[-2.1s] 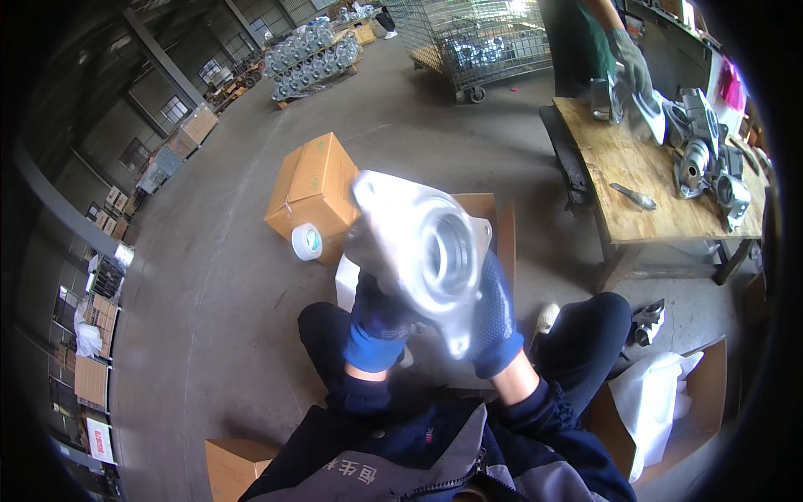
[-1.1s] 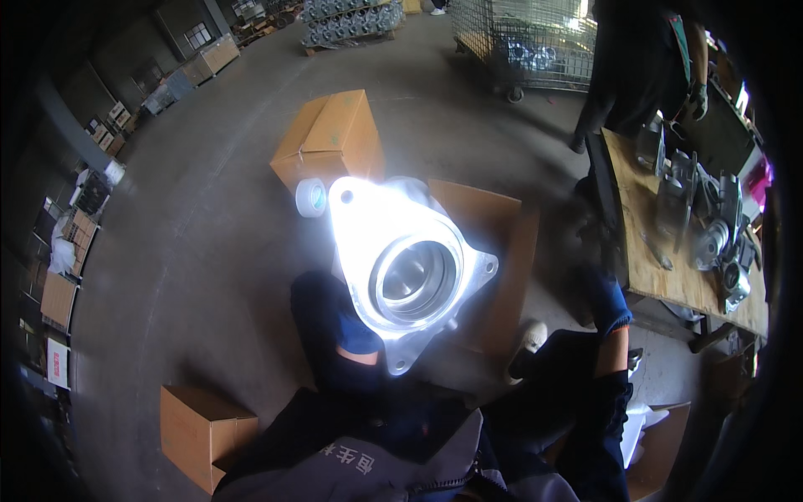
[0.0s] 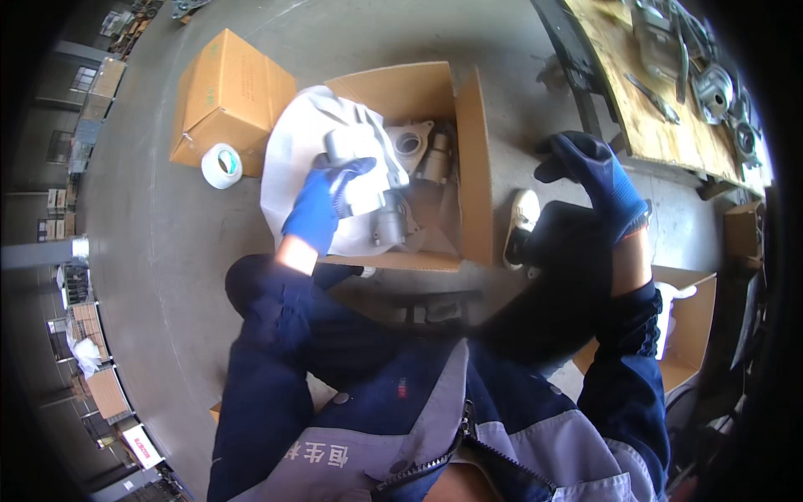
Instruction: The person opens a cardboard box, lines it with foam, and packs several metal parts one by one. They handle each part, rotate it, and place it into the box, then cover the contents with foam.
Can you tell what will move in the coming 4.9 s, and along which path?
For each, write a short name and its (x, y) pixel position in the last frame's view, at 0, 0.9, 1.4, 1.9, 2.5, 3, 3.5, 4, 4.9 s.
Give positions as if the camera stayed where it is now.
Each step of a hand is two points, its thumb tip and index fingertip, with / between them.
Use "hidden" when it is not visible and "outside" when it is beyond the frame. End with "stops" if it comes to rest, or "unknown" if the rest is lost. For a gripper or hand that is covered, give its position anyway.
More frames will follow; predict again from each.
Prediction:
silver flanged metal housing: (358, 169) (431, 220) stops
silver flanged metal housing: (661, 48) (661, 48) (652, 52) (463, 137) (378, 200) (452, 224) (644, 256) (619, 204) hidden
left hand: (366, 159)/(354, 155) (441, 224)/(429, 216) (459, 168)/(452, 145) (478, 168)/(450, 106) (385, 231)/(351, 182) (470, 245)/(444, 175) (665, 221)/(624, 136) (322, 172)/(306, 142) (359, 172)/(339, 138)
right hand: (555, 138)/(540, 148) (577, 136)/(572, 119) (659, 42)/(666, 32) (597, 103)/(571, 25) (528, 152)/(532, 160) (557, 348)/(555, 345) (650, 279)/(686, 251) (601, 200)/(610, 187) outside

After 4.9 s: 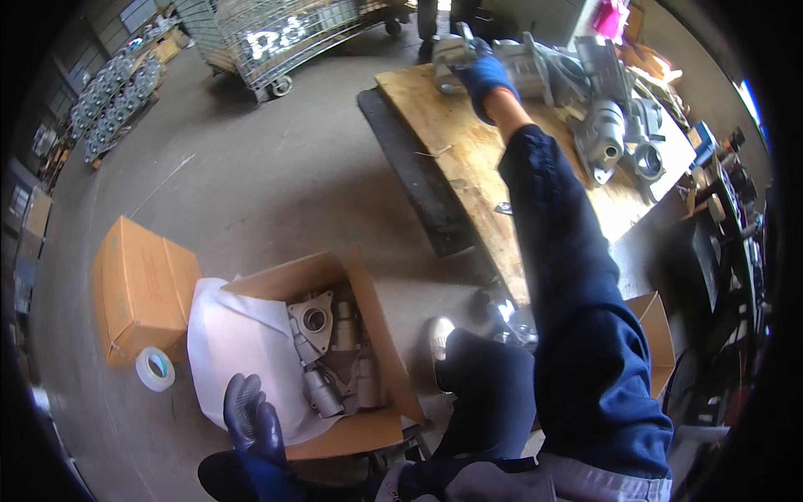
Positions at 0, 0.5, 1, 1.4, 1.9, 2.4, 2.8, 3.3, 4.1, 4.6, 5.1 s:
silver flanged metal housing: (454, 63) (361, 362) (232, 440) (196, 454) (191, 466) (196, 489) (235, 462) (232, 453) (336, 382) (349, 367) (352, 362)
left hand: (265, 407)/(236, 380) (370, 381)/(267, 379) outside/(217, 459) (211, 501)/(198, 463) (188, 480)/(158, 475) outside outside/(205, 489) (211, 477)/(218, 428) (227, 399)/(200, 371) (223, 408)/(199, 382) (216, 406)/(184, 407)
right hand: (447, 60)/(466, 38) (369, 391)/(284, 352) (400, 276)/(402, 272) (398, 280)/(412, 272) (393, 284)/(407, 280) (391, 290)/(405, 288) (381, 300)/(375, 295) (208, 489)/(169, 426) (326, 408)/(303, 388) (346, 400)/(325, 383) (360, 404)/(323, 378)

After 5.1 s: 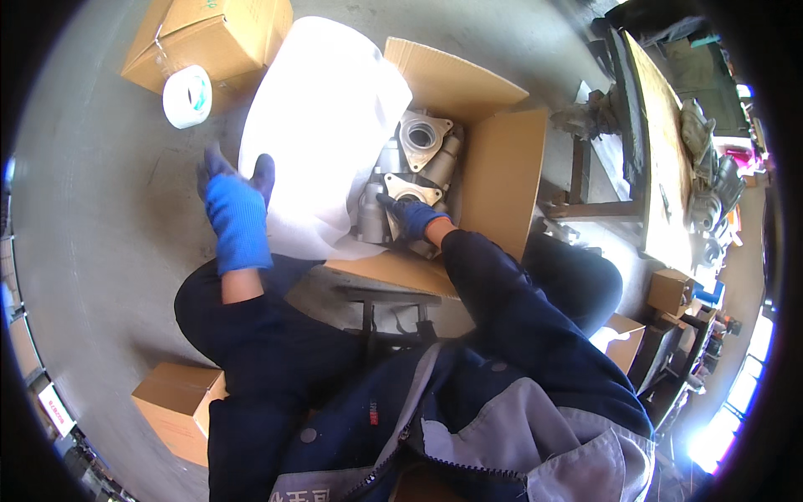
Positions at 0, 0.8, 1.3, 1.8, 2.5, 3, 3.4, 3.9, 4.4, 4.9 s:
white foam sheet: (324, 136) (310, 139) (501, 145) (464, 188) (427, 152) (457, 139) (440, 159) (461, 141) (515, 162) (515, 162)
silver flanged metal housing: hidden hidden (686, 123) (686, 123) (686, 123) (686, 123) (686, 123) (686, 123) (685, 138) (567, 232)
left hand: (265, 157)/(218, 141) (245, 179)/(219, 169) (488, 283)/(492, 279) (358, 136)/(324, 89) (369, 160)/(362, 115) (423, 202)/(426, 168) (417, 154)/(419, 126) (428, 140)/(429, 120) (496, 166)/(501, 102) (577, 289)/(585, 192)
right hand: (399, 244)/(379, 197) (389, 227)/(378, 201) (428, 280)/(417, 246) (503, 207)/(528, 202) (485, 147)/(496, 148) (489, 155)/(501, 136) (509, 193)/(510, 192) (662, 154)/(670, 144) (688, 126)/(701, 123) (660, 245)/(683, 206)

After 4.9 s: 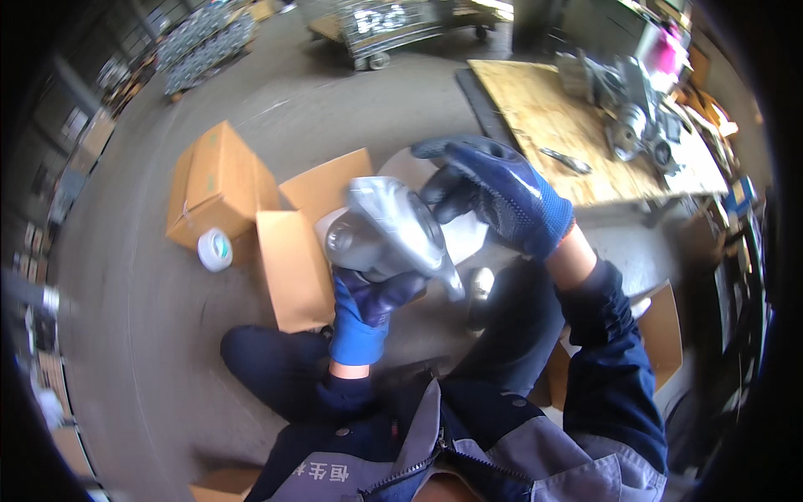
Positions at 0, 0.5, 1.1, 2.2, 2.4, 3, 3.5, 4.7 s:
silver flanged metal housing: (391, 235) (310, 285) (247, 257) (255, 269) (261, 263) (309, 222) (336, 231) (332, 241)
left hand: (426, 267)/(388, 205) (311, 304)/(311, 261) (214, 293)/(252, 230) (219, 282)/(264, 224) (226, 273)/(270, 219) (285, 208)/(306, 195) (335, 217)/(335, 219) (328, 257)/(328, 237)
right hand: (460, 192)/(432, 156) (474, 190)/(463, 183) (474, 181)/(467, 190) (467, 178)/(462, 191) (469, 181)/(463, 193) (469, 199)/(461, 210) (474, 213)/(465, 215) (463, 230)/(458, 212)

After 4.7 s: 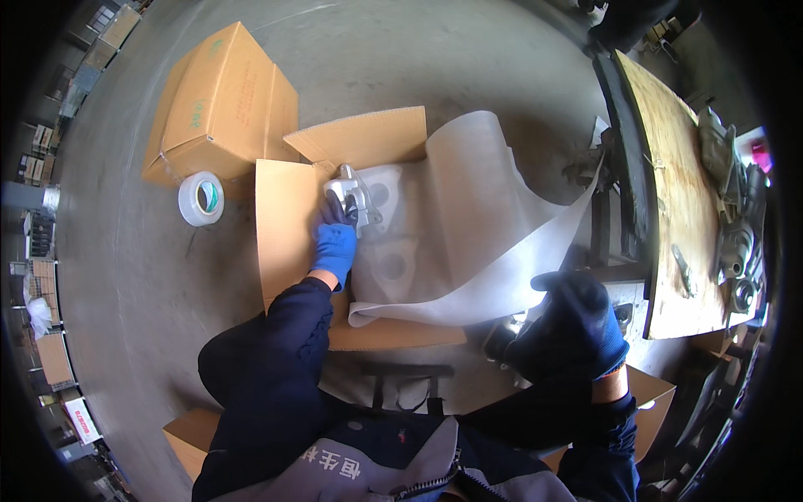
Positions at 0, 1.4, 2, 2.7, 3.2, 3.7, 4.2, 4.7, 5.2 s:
silver flanged metal housing: (350, 201) (341, 213) (346, 219) stops
silver flanged metal housing: (737, 248) (729, 241) (592, 442) (357, 381) (384, 440) (394, 439) (296, 416) (263, 397) (295, 266)
left hand: (342, 220)/(346, 196) (358, 223)/(342, 175) (508, 377)/(522, 289) (272, 361)/(277, 317) (282, 380)/(303, 329) (314, 361)/(363, 319) (240, 378)/(272, 319) (235, 337)/(264, 307) (278, 242)/(280, 207)
right hand: (542, 311)/(550, 292) (725, 244)/(734, 256) (593, 408)/(647, 383) (394, 424)/(405, 359) (444, 480)/(423, 383) (466, 405)/(462, 359) (497, 345)/(471, 340) (480, 350)/(459, 345) (478, 331)/(468, 304)

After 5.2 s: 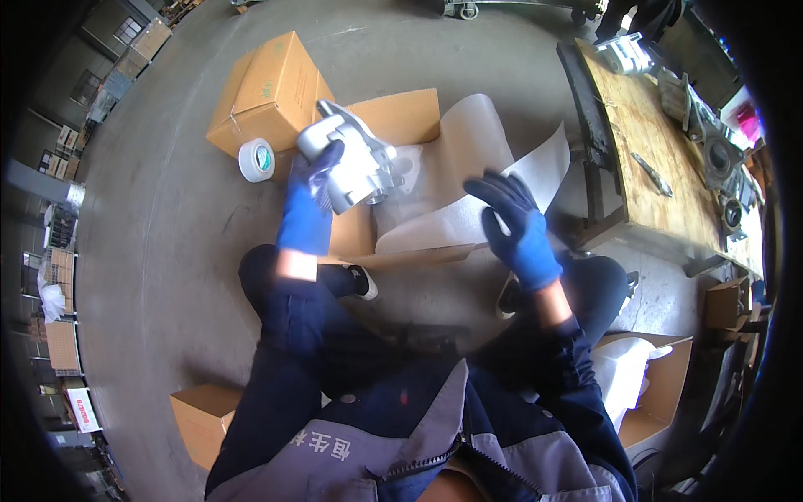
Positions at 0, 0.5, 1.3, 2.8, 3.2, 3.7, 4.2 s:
silver flanged metal housing: (349, 157) (376, 237) (381, 239) (394, 225) stops
silver flanged metal housing: (625, 54) (625, 54) hidden (593, 95) (406, 149) (301, 160) (312, 160)
left hand: (336, 147)/(336, 137) (383, 219)/(385, 225) (377, 228)/(368, 207) (566, 161)/(522, 98) (347, 151)/(412, 130) (243, 183)/(320, 120) (298, 221)/(296, 185)
right hand: (482, 211)/(470, 184) (456, 254)/(456, 254) (453, 258)/(451, 246) (595, 93)/(581, 55) (511, 170)/(507, 177) (504, 223)/(504, 232) (499, 227)/(505, 232)

